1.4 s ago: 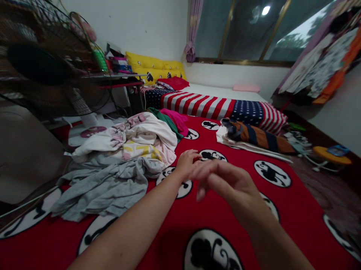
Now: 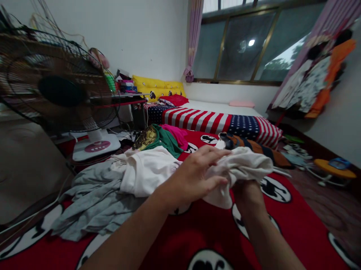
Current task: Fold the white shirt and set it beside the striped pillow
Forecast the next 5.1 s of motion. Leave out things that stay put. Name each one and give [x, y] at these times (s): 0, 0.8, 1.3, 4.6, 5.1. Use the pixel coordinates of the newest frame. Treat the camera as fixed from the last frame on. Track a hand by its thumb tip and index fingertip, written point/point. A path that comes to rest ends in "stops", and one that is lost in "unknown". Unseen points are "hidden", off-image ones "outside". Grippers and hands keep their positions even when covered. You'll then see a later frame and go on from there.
white T-shirt with pink print: [226, 170] [204, 191] [208, 175] [223, 167] [220, 188]
right hand: [236, 163]/[228, 160] [252, 162]/[255, 150] [222, 176]/[219, 172] outside unknown

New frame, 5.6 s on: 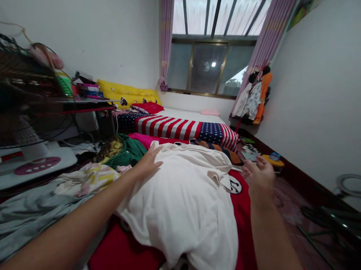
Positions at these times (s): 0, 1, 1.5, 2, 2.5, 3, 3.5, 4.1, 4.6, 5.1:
white T-shirt with pink print: [183, 199] [177, 197] [187, 203] [175, 239] [186, 220] [190, 212] [190, 208] [189, 206] [186, 206] [185, 204]
left hand: [162, 162]/[163, 147] [122, 213]/[135, 212] [102, 181]/[115, 184] outside/[110, 254] [185, 187]/[182, 174] [184, 187]/[182, 175] [184, 186]/[182, 174] [184, 186]/[182, 174] [183, 187]/[181, 174] [175, 153]/[170, 151]
right hand: [245, 158]/[255, 154] outside/[213, 243] [300, 225]/[284, 219] unknown

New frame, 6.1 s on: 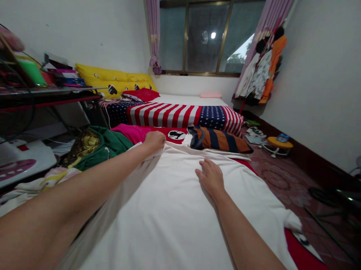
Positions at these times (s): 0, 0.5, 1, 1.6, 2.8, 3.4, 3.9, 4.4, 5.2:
white T-shirt with pink print: [180, 202] [185, 204] [187, 203] [186, 208] [177, 250] [161, 236] [171, 217] [167, 221] [167, 229]
left hand: [164, 142]/[164, 143] [177, 149]/[174, 148] [170, 144]/[170, 145] [184, 171]/[180, 157] [140, 234]/[148, 200] [137, 171]/[141, 162] [143, 154]/[149, 146] [140, 153]/[140, 152] [144, 149]/[139, 147]
right hand: [198, 169]/[200, 162] [198, 169]/[199, 163] [198, 169]/[200, 162] [198, 169]/[202, 160] outside/[258, 229] [174, 217]/[173, 209] [176, 207]/[175, 203] stops

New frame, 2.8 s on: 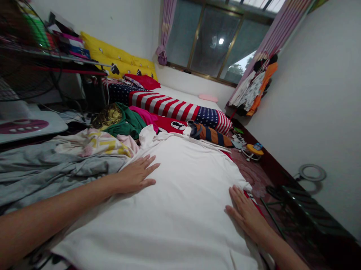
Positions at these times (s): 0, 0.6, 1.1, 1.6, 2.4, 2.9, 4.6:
white T-shirt with pink print: [178, 195] [167, 188] [171, 182] [168, 183] [167, 188] [175, 190] [198, 191]
left hand: [155, 182]/[160, 165] [154, 143]/[156, 138] [155, 134]/[160, 129] [153, 132]/[152, 132] [157, 130]/[153, 127] [180, 129]/[178, 132] [207, 253]/[208, 240]
right hand: [227, 208]/[228, 190] [182, 172]/[179, 169] [181, 169]/[179, 168] [182, 170]/[179, 169] [182, 170]/[179, 169] [183, 170]/[180, 167] [202, 155]/[203, 150]

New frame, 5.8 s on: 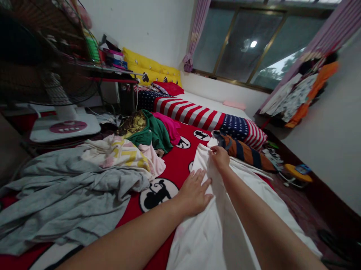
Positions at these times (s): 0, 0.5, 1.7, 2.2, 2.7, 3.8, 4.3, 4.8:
white T-shirt with pink print: [217, 206] [216, 203] [229, 248] outside outside outside [230, 243] [234, 247]
left hand: [214, 196]/[211, 179] [214, 196]/[215, 181] [211, 195]/[212, 182] [183, 253]/[165, 256] outside outside/[227, 265] [234, 214]/[228, 190] [234, 206]/[230, 191]
right hand: [210, 151]/[210, 149] [207, 147]/[206, 147] outside outside outside outside [312, 243]/[311, 251] unknown

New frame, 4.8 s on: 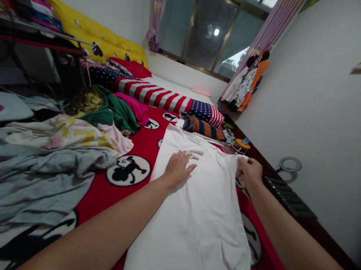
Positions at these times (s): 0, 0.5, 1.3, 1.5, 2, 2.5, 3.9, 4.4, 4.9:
white T-shirt with pink print: [195, 191] [184, 204] [180, 208] [178, 200] [184, 181] [186, 176] [180, 200] [181, 195] [188, 192]
left hand: [195, 165]/[193, 156] [191, 160]/[190, 146] [187, 152]/[187, 148] [184, 150]/[185, 145] [184, 155]/[187, 148] [182, 154]/[185, 147] [165, 177]/[173, 173] [148, 237]/[161, 250] [167, 201]/[166, 203]

